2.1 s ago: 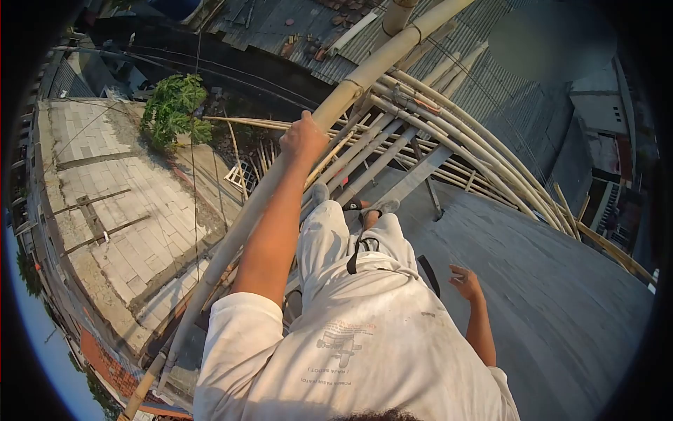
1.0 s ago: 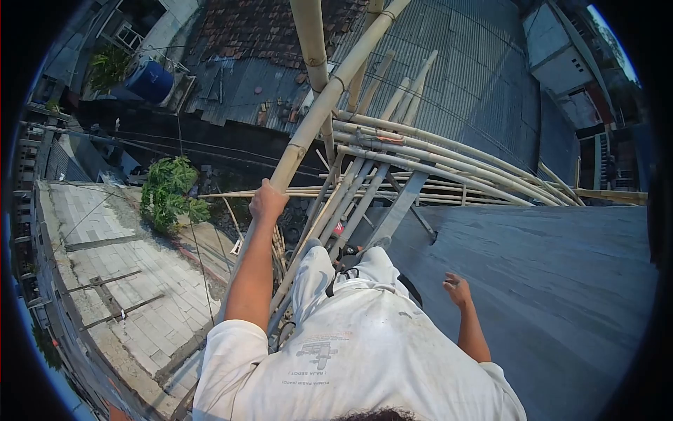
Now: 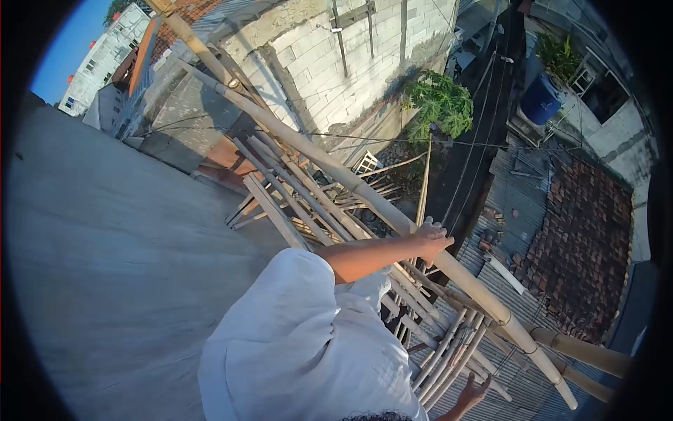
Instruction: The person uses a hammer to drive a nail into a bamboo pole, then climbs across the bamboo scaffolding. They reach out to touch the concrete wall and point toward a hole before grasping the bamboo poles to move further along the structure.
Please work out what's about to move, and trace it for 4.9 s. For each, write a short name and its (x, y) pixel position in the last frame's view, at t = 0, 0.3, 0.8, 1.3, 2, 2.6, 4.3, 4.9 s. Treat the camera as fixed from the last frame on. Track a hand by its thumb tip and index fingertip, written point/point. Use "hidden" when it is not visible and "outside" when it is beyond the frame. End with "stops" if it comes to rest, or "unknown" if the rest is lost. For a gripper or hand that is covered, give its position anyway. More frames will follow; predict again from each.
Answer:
left hand: (426, 267)/(448, 242) (408, 237)/(417, 229) (408, 236)/(418, 229) (411, 235)/(417, 230) (409, 235)/(415, 230) (402, 236)/(416, 220) unknown
right hand: (469, 375)/(488, 374) (483, 317)/(507, 290) (477, 301)/(487, 292) (477, 303)/(488, 292) (475, 303)/(488, 289) (445, 328)/(467, 323) unknown

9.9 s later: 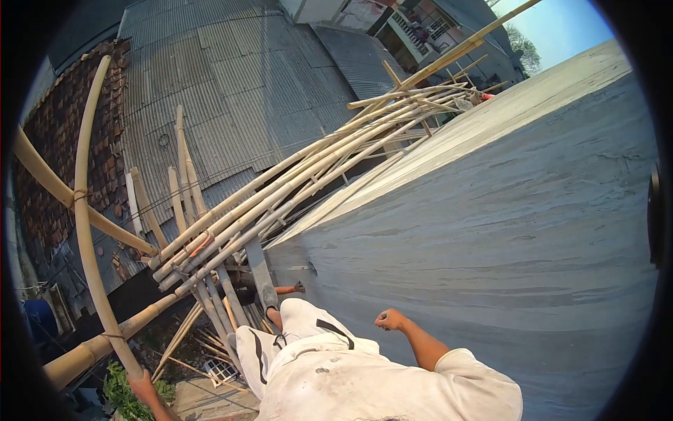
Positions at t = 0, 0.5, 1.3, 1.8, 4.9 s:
right hand: (376, 324)/(377, 326) (375, 327)/(376, 327) (370, 335)/(371, 326) (353, 321)/(353, 312) unknown

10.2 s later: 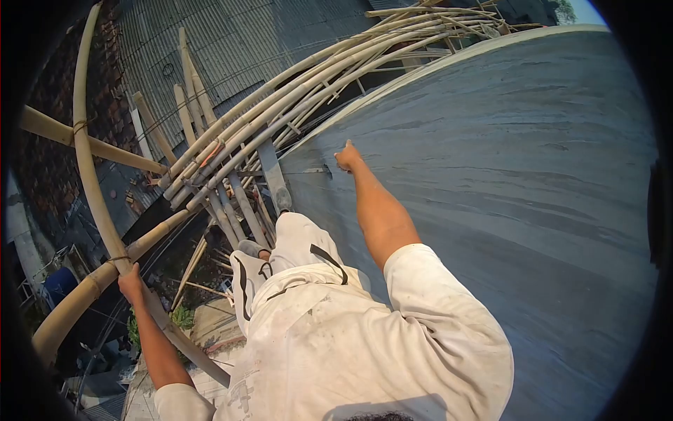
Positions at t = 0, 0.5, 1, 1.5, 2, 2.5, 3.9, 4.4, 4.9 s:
left hand: (135, 264)/(125, 271) (136, 264)/(126, 273) (137, 265)/(127, 273) (137, 266)/(128, 274) (136, 267)/(131, 268) (235, 390)/(219, 399) (265, 392)/(256, 393) stops
right hand: (337, 155)/(351, 138) (338, 160)/(353, 143) (332, 154)/(344, 136) (296, 207)/(291, 186) (164, 257)/(142, 251) (171, 324)/(153, 338) (174, 324)/(163, 325) stops

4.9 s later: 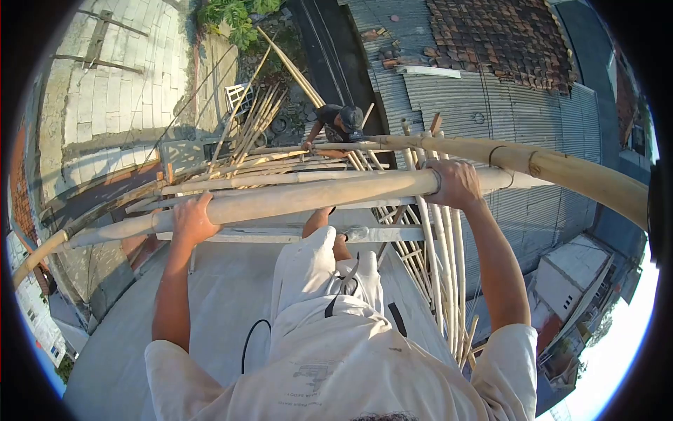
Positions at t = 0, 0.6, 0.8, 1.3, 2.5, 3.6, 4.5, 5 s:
left hand: (220, 224)/(208, 195) (234, 226)/(226, 173) (292, 213)/(300, 154) (331, 199)/(333, 163) (331, 195)/(330, 163) (333, 196)/(335, 177) (338, 194)/(340, 180) (337, 199)/(334, 179)
right hand: (428, 194)/(429, 169) (424, 198)/(429, 170) (423, 219)/(445, 197) (385, 322)/(393, 316) (407, 302)/(413, 296) (629, 204)/(641, 213) (641, 179)/(639, 178) (635, 176)/(634, 172)

